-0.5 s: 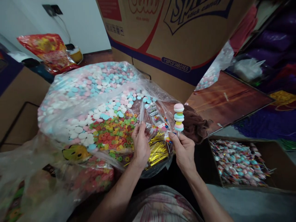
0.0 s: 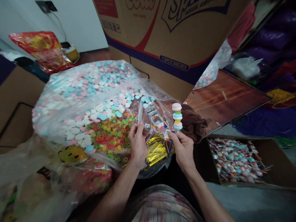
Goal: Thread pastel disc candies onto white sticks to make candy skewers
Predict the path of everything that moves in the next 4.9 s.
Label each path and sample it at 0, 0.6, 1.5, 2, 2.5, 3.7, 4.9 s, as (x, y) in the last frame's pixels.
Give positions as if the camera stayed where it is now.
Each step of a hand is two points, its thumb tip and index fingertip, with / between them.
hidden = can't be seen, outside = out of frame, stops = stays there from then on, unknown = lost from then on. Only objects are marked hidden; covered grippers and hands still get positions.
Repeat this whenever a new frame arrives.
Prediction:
pastel candy skewer: (177, 117) (178, 116) (174, 138) (171, 140) (167, 135) (154, 124) (148, 120)
clear printed candy wrapper: (156, 130) (158, 129) (151, 126) (150, 126) (158, 128) (154, 123) (148, 119)
left hand: (144, 121)/(142, 128) (146, 121)/(145, 123) (139, 118)/(140, 121) (141, 119)/(142, 126) (148, 121)/(150, 124) (165, 133)/(170, 135) (149, 131)/(146, 131)
right hand: (170, 132)/(167, 137) (175, 129)/(172, 138) (186, 153)/(182, 150) (185, 152)/(182, 150) (178, 147)/(176, 148) (164, 145)/(163, 152) (170, 138)/(166, 138)

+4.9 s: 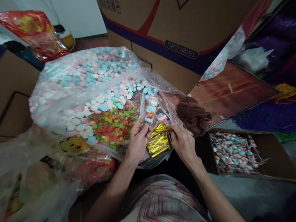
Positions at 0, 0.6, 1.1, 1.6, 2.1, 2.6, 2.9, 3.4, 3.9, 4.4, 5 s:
pastel candy skewer: (151, 111) (155, 110) (166, 115) (172, 116) (176, 119) (165, 113) (167, 112) (166, 113) (162, 111) (167, 110) (178, 123)
clear printed candy wrapper: (151, 110) (155, 109) (167, 114) (173, 115) (177, 117) (165, 111) (167, 111) (166, 111) (162, 110) (167, 109) (179, 122)
left hand: (152, 123)/(149, 123) (154, 122)/(149, 121) (164, 125)/(161, 127) (169, 126)/(165, 130) (169, 130)/(170, 131) (167, 124)/(163, 127) (166, 123)/(165, 127) (164, 124)/(164, 127) (166, 121)/(162, 126) (169, 123)/(166, 125) (171, 124)/(175, 129)
right hand: (172, 130)/(168, 130) (176, 128)/(173, 130) (168, 129)/(166, 131) (169, 130)/(170, 132) (170, 129)/(167, 128) (166, 132)/(167, 133) (166, 130)/(166, 135) (165, 129)/(166, 133) (170, 132)/(168, 126) (171, 128)/(164, 126) (186, 128)/(182, 133)

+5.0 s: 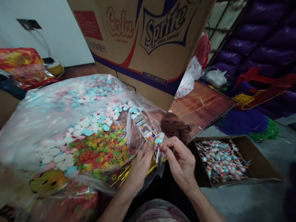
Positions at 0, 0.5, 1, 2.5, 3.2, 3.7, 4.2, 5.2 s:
pastel candy skewer: (159, 141) (175, 133) hidden hidden hidden hidden hidden hidden
clear printed candy wrapper: (160, 140) (175, 131) hidden hidden hidden hidden hidden hidden
gold twist tie: (158, 149) (176, 149) hidden hidden hidden hidden hidden hidden
pastel candy skewer: hidden hidden hidden (160, 102) (174, 108) (173, 111) (181, 129) (131, 151)
left hand: (153, 143)/(159, 147) (181, 146)/(180, 139) (162, 146)/(162, 148) unknown
right hand: (165, 146)/(162, 151) (177, 158)/(171, 154) (224, 153)/(221, 154) (167, 102)/(164, 102) (178, 107)/(177, 110) (173, 115)/(171, 113) (179, 121)/(176, 118) (140, 144)/(133, 136)

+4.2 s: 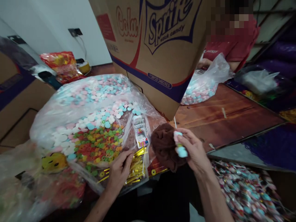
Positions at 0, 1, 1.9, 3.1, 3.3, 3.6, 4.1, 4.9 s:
pastel candy skewer: (179, 143) (121, 154) (118, 154) (128, 133) stops
brown cloth: (166, 146) (166, 146) (166, 146) (161, 142) (163, 147) (167, 148) (169, 157) (163, 146)
left hand: (131, 155)/(134, 153) (106, 162)/(113, 157) (104, 150)/(112, 147) (119, 150)/(129, 151) (158, 155)/(163, 143) (171, 152)/(175, 153) (165, 149)/(167, 153) (143, 133)/(141, 132)
right hand: (176, 134)/(176, 129) (129, 150)/(124, 140) (126, 154)/(123, 156) (155, 146)/(155, 144) (166, 151)/(167, 153) (173, 153)/(173, 163) (166, 162)/(170, 166) (155, 150)/(157, 143)

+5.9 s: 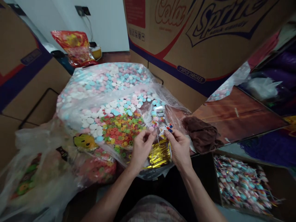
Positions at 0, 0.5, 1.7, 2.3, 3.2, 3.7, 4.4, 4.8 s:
pastel candy skewer: (155, 117) (155, 117) (155, 117) (155, 119) (157, 137) (157, 141) (152, 140) (147, 138)
clear printed candy wrapper: (159, 129) (153, 133) (148, 135) (136, 130) (133, 130) (136, 132) (141, 135) (139, 131)
left hand: (157, 130)/(156, 135) (151, 130)/(151, 133) (133, 133)/(136, 136) (120, 126)/(122, 129) (117, 122)/(122, 125) unknown
right hand: (166, 131)/(164, 134) (164, 134)/(165, 145) (160, 135)/(162, 144) (157, 130)/(158, 131) (173, 151)/(169, 149) (176, 152)/(172, 150) (168, 152)/(163, 150) (162, 151)/(157, 149)

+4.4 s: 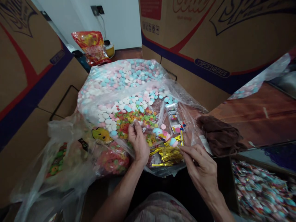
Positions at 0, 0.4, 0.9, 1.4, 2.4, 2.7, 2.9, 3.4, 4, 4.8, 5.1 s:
pastel candy skewer: (166, 137) (160, 134) (153, 128) (155, 124) (160, 126) (165, 124) (165, 123) (168, 121) (171, 128) (164, 124) (165, 124)
clear printed candy wrapper: (154, 131) (152, 128) (151, 126) (154, 123) (160, 125) (165, 123) (165, 121) (168, 120) (172, 126) (164, 123) (165, 122)
gold twist tie: hidden hidden hidden hidden (180, 130) (183, 140) (171, 134) (160, 133) (167, 140) (166, 136) (165, 134)
left hand: (137, 121)/(141, 126) (153, 122)/(156, 126) (156, 123)/(160, 128) (163, 134)/(165, 134) (163, 136)/(160, 138) (165, 134)/(165, 136) (165, 133)/(161, 133) (166, 134)/(162, 135) (168, 140)/(162, 144) (165, 134)/(163, 133) (167, 134)/(164, 132)
right hand: (182, 151)/(177, 148) (176, 150)/(170, 147) (170, 152)/(168, 157) (163, 144)/(162, 147) (183, 130)/(181, 133) (188, 127)/(188, 130) (177, 131)/(181, 130) (170, 135)/(173, 137) (168, 139)/(170, 141) (172, 139)/(165, 135) (169, 138)/(162, 135)

